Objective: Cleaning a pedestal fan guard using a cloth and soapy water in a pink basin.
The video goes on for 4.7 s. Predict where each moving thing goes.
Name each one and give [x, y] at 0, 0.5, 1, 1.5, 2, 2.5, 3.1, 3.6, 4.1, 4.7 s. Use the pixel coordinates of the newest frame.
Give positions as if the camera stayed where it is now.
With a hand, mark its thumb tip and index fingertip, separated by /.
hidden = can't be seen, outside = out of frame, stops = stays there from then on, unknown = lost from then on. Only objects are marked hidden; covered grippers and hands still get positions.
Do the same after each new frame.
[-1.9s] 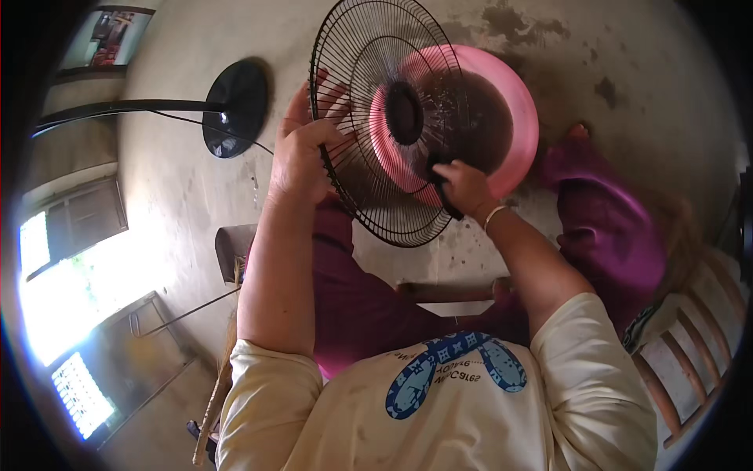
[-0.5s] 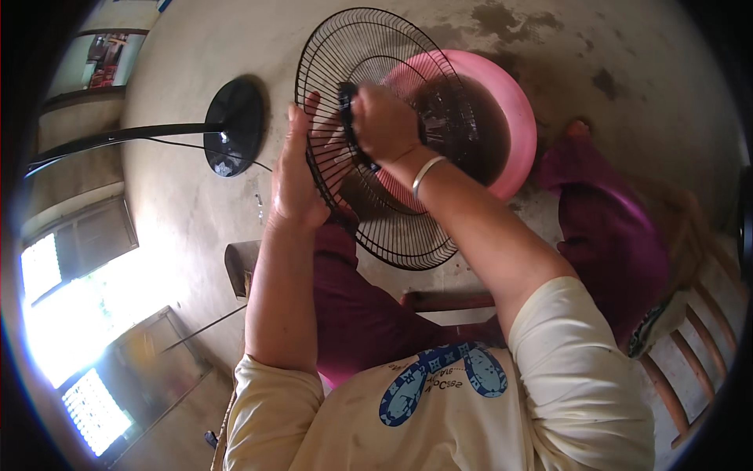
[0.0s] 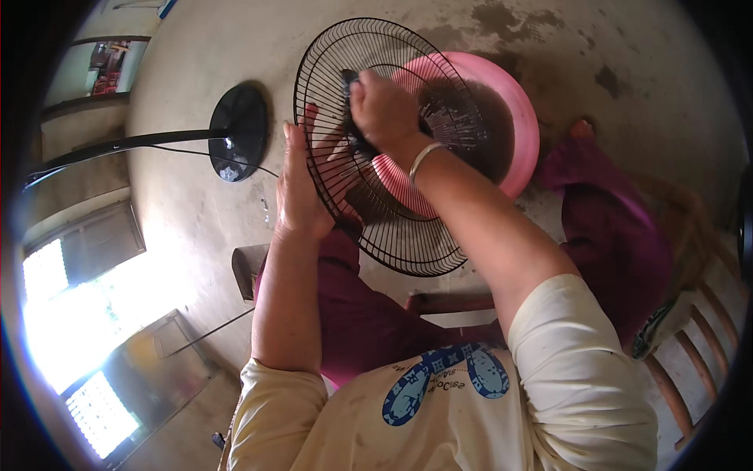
black wire fan guard: [393, 141] [401, 152] [387, 141] [390, 138] [391, 138] [384, 138] [396, 132] [387, 164] [378, 145] [363, 133]
dark wet cloth: [354, 115] [378, 123] [339, 115] [379, 127] [397, 103] [415, 147] [407, 104] [326, 227] [384, 122] [481, 149]
left hand: [283, 123]/[324, 110] [281, 116]/[317, 120] [282, 114]/[320, 96] [302, 122]/[323, 110] [332, 152]/[334, 110] [322, 176]/[324, 113] [348, 199]/[341, 120] [279, 134]/[312, 134] [309, 147]/[313, 124] [274, 150]/[282, 126]
right hand: [352, 83]/[365, 91] [370, 95]/[379, 100] [337, 88]/[347, 90] [373, 113]/[384, 114] [396, 71]/[403, 79] [405, 129]/[412, 124] [416, 71]/[425, 75] [312, 208]/[310, 193] [381, 84]/[389, 86] [484, 165]/[478, 152]

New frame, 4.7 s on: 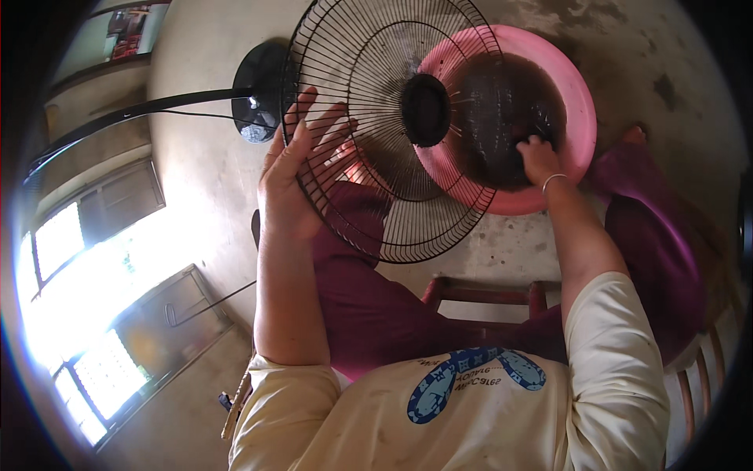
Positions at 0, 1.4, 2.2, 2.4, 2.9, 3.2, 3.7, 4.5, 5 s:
black wire fan guard: [412, 114] [458, 124] [446, 118] [442, 127] [441, 122] [443, 121] [438, 129] [434, 120] [444, 132]
dark wet cloth: [528, 137] [449, 46] [431, 76] [313, 147] [327, 135] [421, 76] [422, 78] [543, 131] [416, 60]
left hand: [301, 127]/[312, 96] [383, 150]/[378, 78] [341, 129]/[359, 95] [270, 110]/[340, 83] [301, 102]/[349, 93] [339, 109]/[363, 100] [346, 121]/[354, 106] [352, 144]/[350, 111] [373, 186]/[357, 91]
right hand: [529, 155]/[524, 139] [461, 21]/[461, 12] [430, 62]/[432, 57] [317, 126]/[327, 103] [329, 124]/[336, 106] [429, 58]/[437, 60] [434, 50]/[440, 57] [548, 113]/[540, 104] [421, 63]/[431, 54]

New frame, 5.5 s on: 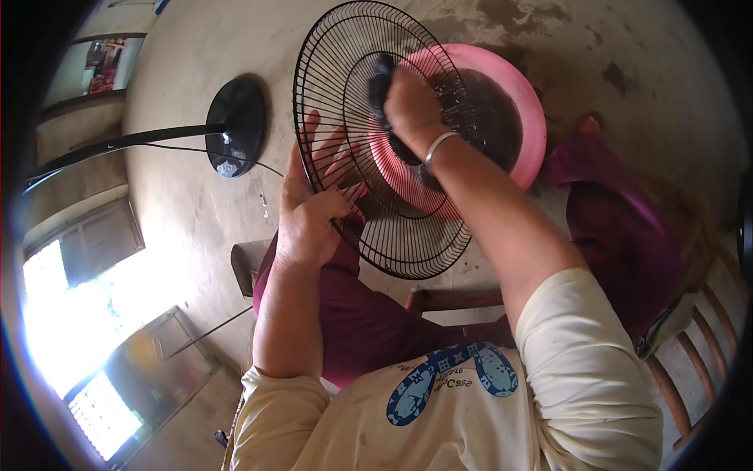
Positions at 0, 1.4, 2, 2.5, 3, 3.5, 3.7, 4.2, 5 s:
black wire fan guard: [391, 135] [391, 131] [397, 119] [400, 110] [366, 117] [465, 77] [491, 86] [459, 117] [327, 186]
dark wet cloth: [381, 92] [379, 71] [407, 58] [472, 137] [459, 172] stops
left hand: [340, 201]/[315, 118] [348, 206]/[320, 114] [358, 227]/[330, 128] [331, 201]/[310, 105] [242, 231]/[219, 150] [343, 158]/[336, 140] [398, 143]/[363, 108] [505, 189]/[486, 112] [238, 176]/[354, 120]
right hand: [386, 86]/[392, 83] [383, 40]/[394, 36] [414, 38]/[417, 34] [470, 134]/[478, 123] [504, 139]/[480, 132] [677, 184]/[648, 97] [699, 211]/[681, 121] [608, 225]/[611, 140] [434, 300]/[386, 301]

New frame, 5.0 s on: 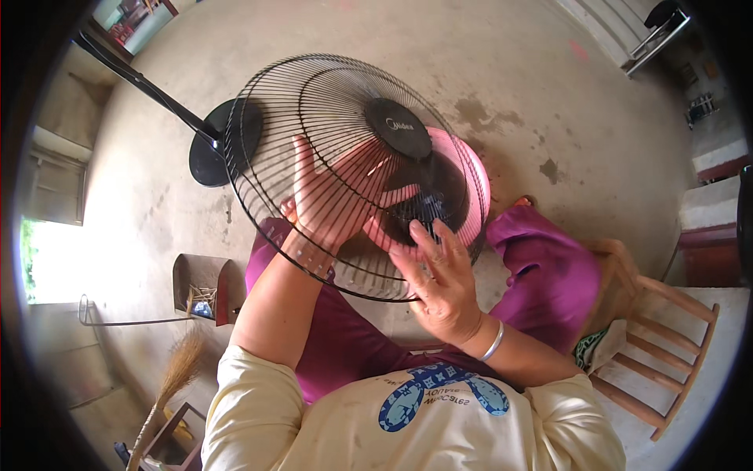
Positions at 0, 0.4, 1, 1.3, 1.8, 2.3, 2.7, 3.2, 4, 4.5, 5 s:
black wire fan guard: [371, 159] [342, 136] [375, 155] [351, 137] [376, 156] [386, 163] [375, 171] [378, 177] [381, 169] [383, 166] [388, 169]
dark wet cloth: [421, 212] [421, 212] [421, 212] [421, 212] [445, 194] [449, 144] [426, 144] [439, 171] [446, 205] [453, 189] [428, 123]
left hand: [296, 135]/[394, 130] [289, 128]/[376, 126] [267, 187]/[314, 141] [271, 207]/[271, 143] [318, 209]/[320, 161] [340, 188]/[335, 157] [323, 191]/[316, 160] [319, 189]/[317, 156] [325, 183]/[325, 151] [328, 181]/[331, 149] [333, 184]/[337, 151]
right hand: [417, 275]/[393, 249] [466, 210]/[458, 202] [463, 174]/[453, 193] [424, 219]/[427, 197] [442, 200]/[439, 196] [403, 145]/[405, 141] [387, 167]/[388, 164] [388, 172]/[386, 171] [449, 202]/[454, 191] [448, 200]/[444, 186] [414, 132]/[418, 126]

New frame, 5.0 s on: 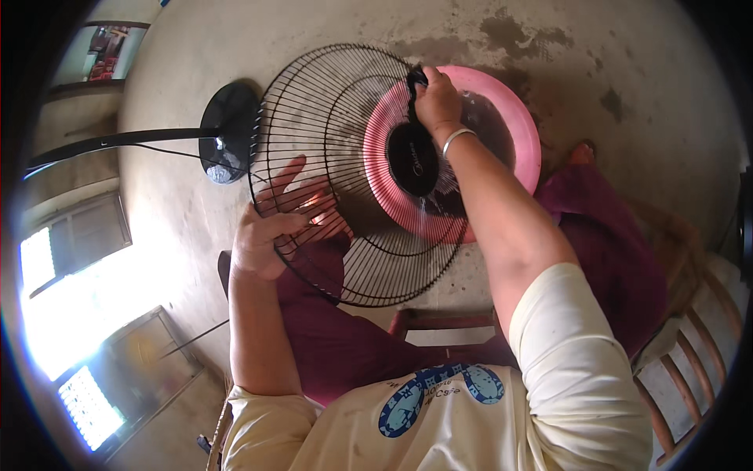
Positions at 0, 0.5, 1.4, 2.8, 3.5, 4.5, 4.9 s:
black wire fan guard: [374, 168] [378, 180] [361, 207] [363, 168] [372, 164] [369, 171] [376, 167]
dark wet cloth: [416, 89] [373, 112] [339, 212] [329, 118] [334, 54] [397, 120] [409, 99]
left hand: [298, 222]/[301, 162] [300, 204]/[306, 158] [278, 181]/[278, 166] [297, 173]/[283, 135] [302, 183]/[287, 139] [292, 184]/[276, 144] [299, 180]/[282, 139]
right hand: [418, 83]/[421, 73] [369, 109]/[371, 90] [351, 215]/[339, 200] [319, 159]/[317, 139] [349, 54]/[358, 49] [406, 119]/[409, 107] [414, 93]/[422, 82]

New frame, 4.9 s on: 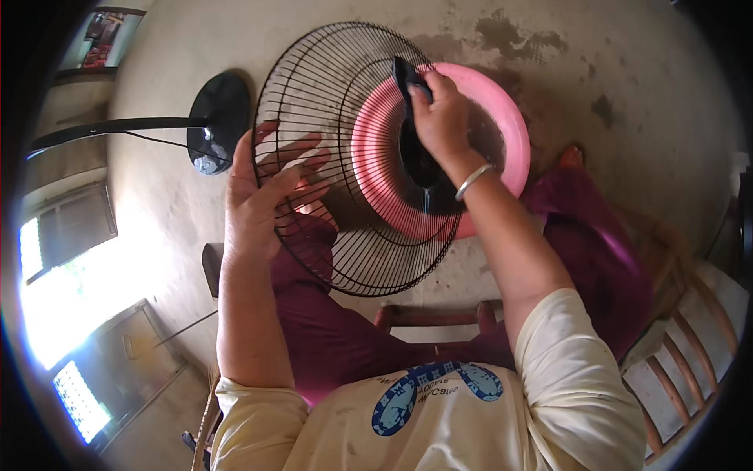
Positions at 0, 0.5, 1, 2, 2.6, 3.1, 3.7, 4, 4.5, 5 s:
black wire fan guard: [374, 157] [373, 157] [368, 169] [352, 186] [460, 171] [453, 94] [362, 205] [324, 154] [418, 149] [395, 213]
dark wet cloth: [408, 92] [405, 105] [331, 154] [462, 169] [462, 169] [462, 169] [462, 169] [452, 153] [463, 169] [384, 146]
left hand: [296, 166]/[280, 124] [294, 162]/[280, 120] [289, 162]/[277, 128] [327, 211]/[307, 153] [477, 332]/[508, 308] [190, 263]/[261, 149] [268, 372]/[235, 293] [267, 308]/[234, 234] [323, 239]/[321, 192] [304, 229]/[364, 196]
right hand: [414, 86]/[423, 76] [406, 96]/[410, 84] [341, 166]/[342, 153] [474, 156]/[478, 147] [668, 229]/[657, 127] [696, 211]/[693, 111] [554, 92]/[545, 82] [447, 207]/[441, 169] [471, 141]/[464, 133] [371, 177]/[374, 175]

